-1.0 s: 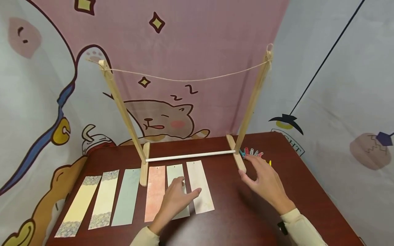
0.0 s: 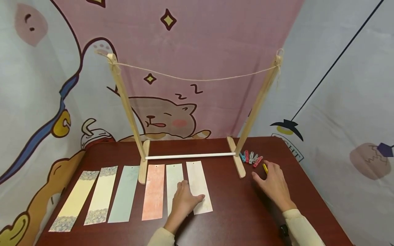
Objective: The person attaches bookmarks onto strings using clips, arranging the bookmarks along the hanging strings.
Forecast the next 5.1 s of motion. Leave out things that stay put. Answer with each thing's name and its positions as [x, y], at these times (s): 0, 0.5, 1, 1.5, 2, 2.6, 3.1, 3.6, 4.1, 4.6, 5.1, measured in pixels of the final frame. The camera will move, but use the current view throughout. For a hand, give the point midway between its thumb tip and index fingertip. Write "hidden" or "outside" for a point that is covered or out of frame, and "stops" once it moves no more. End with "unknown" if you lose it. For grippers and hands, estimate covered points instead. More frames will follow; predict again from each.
cream bookmark: [199, 186] [200, 186] [205, 186] [208, 181] [216, 164] [221, 153] [226, 145] [230, 136] [235, 131] [243, 123] [247, 117]
yellow clip: [265, 167] [267, 169] [267, 173] [271, 167] [269, 153] [271, 134] [272, 120] [278, 98] [282, 83] [282, 67] [276, 61]
left hand: [200, 191] [199, 191] [200, 192] [205, 186] [212, 172] [217, 162] [221, 154] [224, 146] [229, 140] [237, 133] [240, 127]
right hand: [264, 168] [269, 171] [272, 176] [275, 167] [276, 150] [280, 132] [282, 116] [289, 93] [293, 77] [296, 59] [289, 53]

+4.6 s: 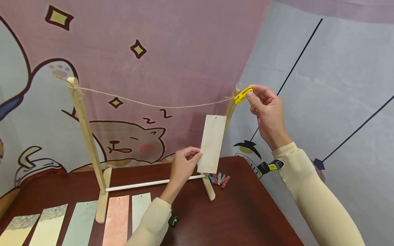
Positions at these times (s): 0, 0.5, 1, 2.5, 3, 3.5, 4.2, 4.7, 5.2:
cream bookmark: [212, 144] [214, 138] [218, 133] [218, 131] stops
yellow clip: [243, 96] [236, 91] [232, 92] [226, 102] stops
left hand: [206, 154] [210, 147] [213, 142] [212, 142] [203, 151] [193, 163] [179, 183] [164, 194] [157, 203]
right hand: [253, 90] [247, 84] [241, 86] [238, 95] [244, 102] [244, 114] [244, 132] [241, 144] [239, 154]

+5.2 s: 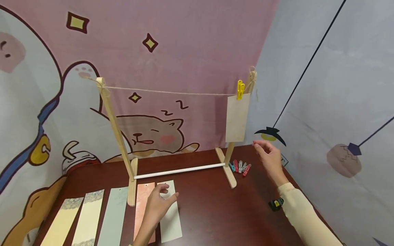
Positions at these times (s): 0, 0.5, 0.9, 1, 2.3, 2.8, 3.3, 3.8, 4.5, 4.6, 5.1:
pale green bookmark: [171, 212] [171, 212] [171, 212] [171, 212] [173, 208] [175, 208] [178, 205] [181, 193] [190, 177] [190, 175] [193, 166]
red clip: [247, 169] [247, 169] [247, 169] [247, 169] [246, 170] [249, 171] [251, 169] [252, 159] [248, 147] [248, 146] [246, 135]
left hand: [178, 191] [172, 200] [170, 209] [169, 211] [170, 220] [169, 216] [171, 212] [176, 202] [186, 187] [186, 186] [188, 176]
right hand: [260, 143] [258, 153] [256, 158] [256, 159] [252, 169] [254, 169] [259, 165] [257, 157] [255, 143] [254, 141] [253, 132]

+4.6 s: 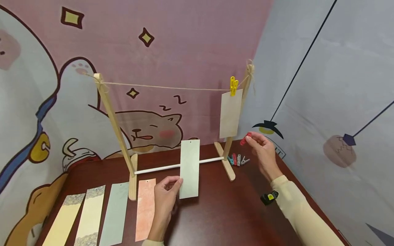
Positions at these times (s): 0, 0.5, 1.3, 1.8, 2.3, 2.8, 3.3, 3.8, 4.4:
pale green bookmark: [190, 169] [192, 160] [198, 145] [200, 139] [202, 134] [204, 128] [204, 124] [206, 122] [208, 121]
red clip: [246, 139] [244, 129] [237, 114] [233, 105] [227, 95] [223, 86] [221, 85] [214, 89] [214, 90]
left hand: [186, 180] [188, 170] [193, 156] [194, 149] [196, 145] [198, 139] [199, 135] [202, 133] [204, 131]
right hand: [252, 135] [250, 126] [244, 109] [240, 99] [234, 90] [229, 81] [225, 79] [217, 83] [218, 85]

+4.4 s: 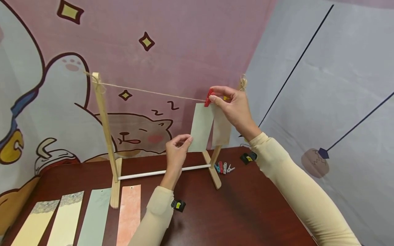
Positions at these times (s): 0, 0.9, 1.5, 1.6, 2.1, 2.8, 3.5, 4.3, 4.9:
left hand: [196, 138] [193, 146] [179, 164] [176, 167] [164, 181] [143, 196] [133, 214] [130, 227] [128, 229]
right hand: [214, 94] [230, 99] [237, 117] [237, 119] [237, 131] [237, 143] [238, 152] [237, 165] [238, 174]

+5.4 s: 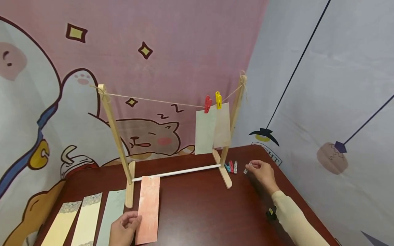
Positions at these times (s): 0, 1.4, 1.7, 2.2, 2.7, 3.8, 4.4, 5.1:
salmon pink bookmark: [148, 208] [163, 174] [166, 165] [172, 156] [179, 145] [185, 136] [186, 134] [188, 133]
gray clip: [247, 169] [236, 145] [234, 140] [222, 128] [210, 110] [191, 101] [186, 105] [186, 106]
left hand: [144, 217] [160, 182] [163, 173] [168, 163] [174, 153] [181, 144] [182, 141] [179, 149]
right hand: [253, 165] [244, 143] [241, 137] [230, 125] [221, 107] [199, 95] [192, 100] [211, 103]

